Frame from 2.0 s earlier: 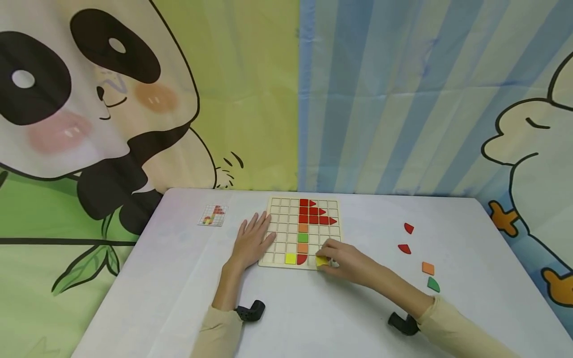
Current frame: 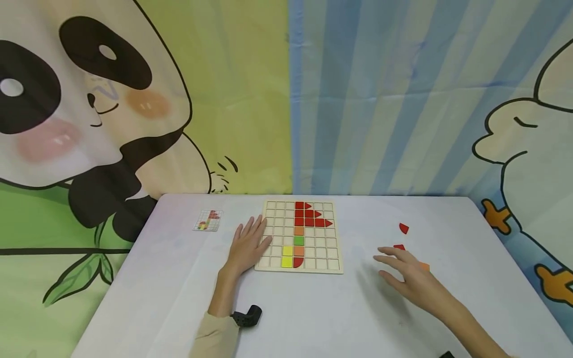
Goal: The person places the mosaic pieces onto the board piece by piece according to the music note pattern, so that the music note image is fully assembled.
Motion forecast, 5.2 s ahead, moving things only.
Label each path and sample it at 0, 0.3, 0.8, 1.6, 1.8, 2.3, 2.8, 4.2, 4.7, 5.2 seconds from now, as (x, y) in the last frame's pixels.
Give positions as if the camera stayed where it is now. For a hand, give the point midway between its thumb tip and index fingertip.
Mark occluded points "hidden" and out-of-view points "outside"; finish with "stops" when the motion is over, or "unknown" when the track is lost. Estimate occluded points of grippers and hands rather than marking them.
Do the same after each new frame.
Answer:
red quarter-circle tile: (404, 228) (404, 228) (404, 228) (407, 230) (408, 230) (412, 230) (347, 226) (288, 240) stops
right hand: (373, 271) (390, 266) (401, 232) (409, 235) (411, 236) (409, 237) (343, 232) (315, 256) (364, 269) (383, 268)

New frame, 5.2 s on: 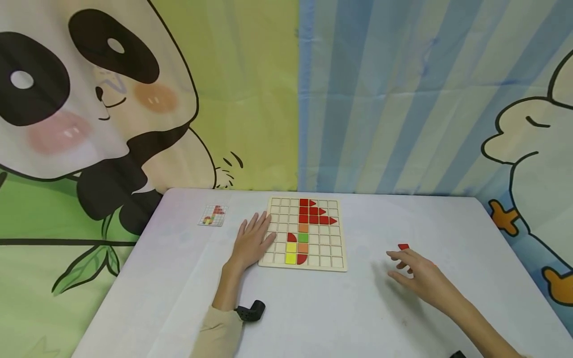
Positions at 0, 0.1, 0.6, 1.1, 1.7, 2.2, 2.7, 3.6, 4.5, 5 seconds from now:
green quarter-circle tile: (434, 284) (434, 284) (434, 284) (434, 284) (434, 284) (434, 284) (429, 281) (422, 276) (404, 267) (373, 264)
right hand: (387, 267) (392, 265) (419, 257) (430, 266) (429, 269) (426, 271) unknown

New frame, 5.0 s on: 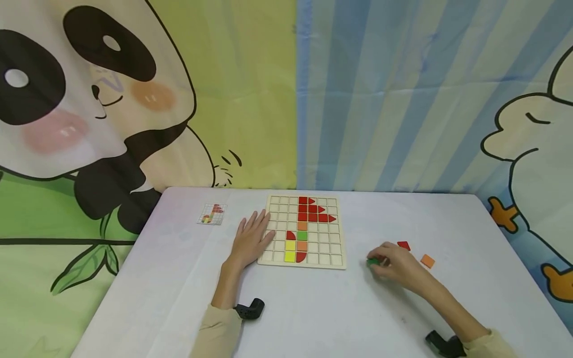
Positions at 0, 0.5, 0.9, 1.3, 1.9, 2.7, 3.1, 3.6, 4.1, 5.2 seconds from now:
green quarter-circle tile: (372, 262) (279, 253) (276, 253) hidden hidden (281, 256) stops
orange square tile: (428, 261) (428, 261) (428, 261) (428, 261) (428, 261) (428, 261) (428, 261) (428, 261) (428, 261) (380, 262)
right hand: (367, 268) (276, 258) (274, 260) (272, 258) (275, 258) (394, 250) (430, 256) (428, 260) (428, 262) (376, 265)

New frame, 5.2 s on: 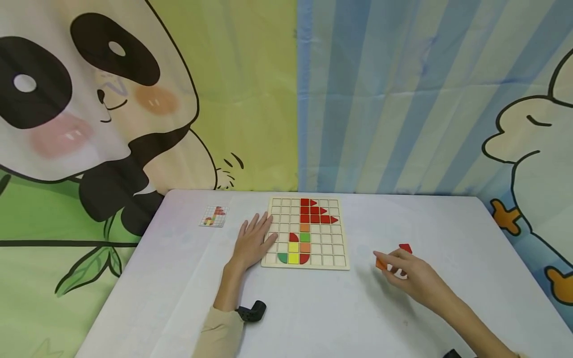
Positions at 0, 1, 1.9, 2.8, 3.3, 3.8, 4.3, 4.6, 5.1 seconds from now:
orange square tile: (381, 264) (282, 247) stops
red quarter-circle tile: (406, 248) (406, 248) (406, 248) (405, 248) (405, 252) (404, 252) (394, 249) (345, 242) (284, 235)
right hand: (378, 267) (282, 252) (292, 254) (406, 255) (404, 259) (403, 259) (389, 254) (342, 247) (279, 242)

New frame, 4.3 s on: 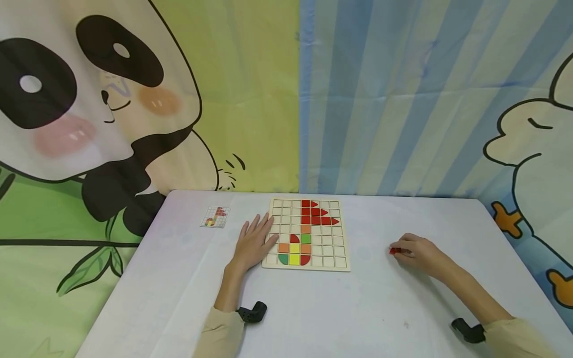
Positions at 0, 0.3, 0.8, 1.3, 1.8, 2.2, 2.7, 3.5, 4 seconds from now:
red quarter-circle tile: (395, 251) (346, 243) (285, 236) stops
right hand: (390, 255) (343, 248) (280, 243) (282, 243) (280, 242) (280, 243) (284, 239) (281, 241) (281, 243)

